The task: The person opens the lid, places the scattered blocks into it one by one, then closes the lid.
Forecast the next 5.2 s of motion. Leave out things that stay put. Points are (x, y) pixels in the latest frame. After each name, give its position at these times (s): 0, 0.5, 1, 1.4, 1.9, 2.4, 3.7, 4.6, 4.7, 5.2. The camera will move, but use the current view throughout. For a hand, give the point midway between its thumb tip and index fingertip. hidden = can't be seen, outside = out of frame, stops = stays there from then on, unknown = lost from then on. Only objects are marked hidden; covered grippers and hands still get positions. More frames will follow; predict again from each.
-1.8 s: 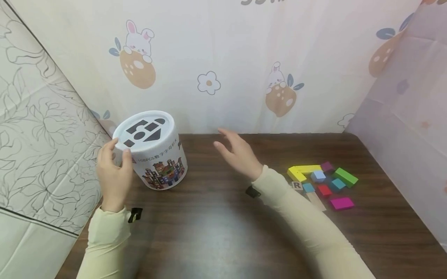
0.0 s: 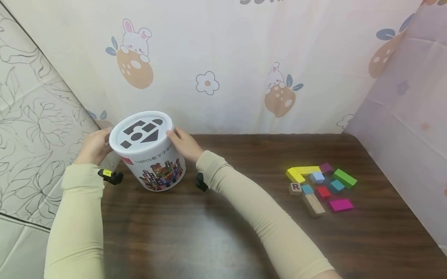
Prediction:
white toy block bucket: (152, 160) (151, 161) (151, 161) (151, 160) (155, 162) (178, 162) (239, 201) stops
white shape-sorter lid: (141, 132) (141, 132) (141, 132) (141, 132) (146, 132) (169, 131) (239, 165) stops

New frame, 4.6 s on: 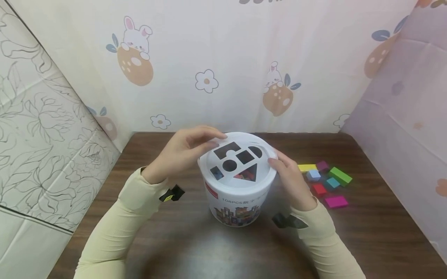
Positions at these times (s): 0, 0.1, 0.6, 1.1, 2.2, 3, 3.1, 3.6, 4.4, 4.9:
left hand: (228, 142) (225, 140) (218, 131) (218, 135) (217, 159) (216, 141) (225, 150) (254, 194) (255, 196) (255, 188)

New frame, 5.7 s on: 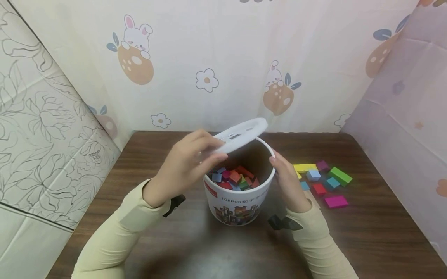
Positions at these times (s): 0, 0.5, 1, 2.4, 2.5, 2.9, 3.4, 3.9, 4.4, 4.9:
white shape-sorter lid: (233, 138) (192, 118) (174, 137) (173, 169) (173, 169) (173, 171) stops
left hand: (231, 154) (182, 126) (163, 134) (152, 163) (152, 164) (153, 166) (153, 170) (153, 173) (152, 174) (155, 163)

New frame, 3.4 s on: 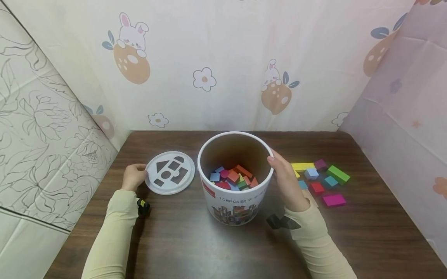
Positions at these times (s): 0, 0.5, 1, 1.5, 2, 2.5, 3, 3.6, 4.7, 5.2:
left hand: (151, 170) (150, 173) (149, 174) (152, 163) (177, 150) (208, 157) (213, 155) stops
right hand: (272, 151) (272, 151) (272, 151) (272, 151) (272, 151) (272, 151) (272, 151) (272, 152) (293, 171) (294, 184)

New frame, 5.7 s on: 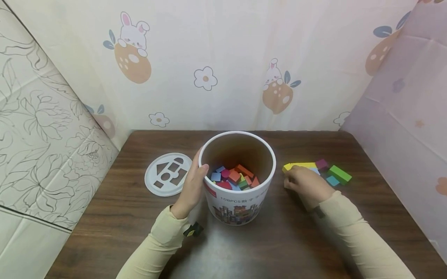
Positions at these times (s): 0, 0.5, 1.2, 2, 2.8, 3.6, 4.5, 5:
wooden cube with letter R: (287, 184) (285, 166) (265, 140) (229, 162) hidden hidden hidden hidden
right hand: (294, 184) (294, 165) (275, 142) (231, 167) (231, 170) (288, 151) (310, 198) (311, 198)

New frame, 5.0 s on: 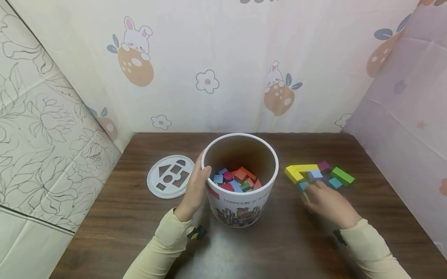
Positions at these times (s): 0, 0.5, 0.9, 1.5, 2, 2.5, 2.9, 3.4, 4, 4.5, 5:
long plain wooden block: (307, 200) (307, 199) (309, 197) (304, 167) (273, 141) (235, 161) (229, 167) (241, 182) stops
right hand: (313, 200) (313, 198) (317, 199) (313, 166) (281, 142) (241, 161) (236, 174) (238, 175) (251, 160) (289, 146) (305, 162)

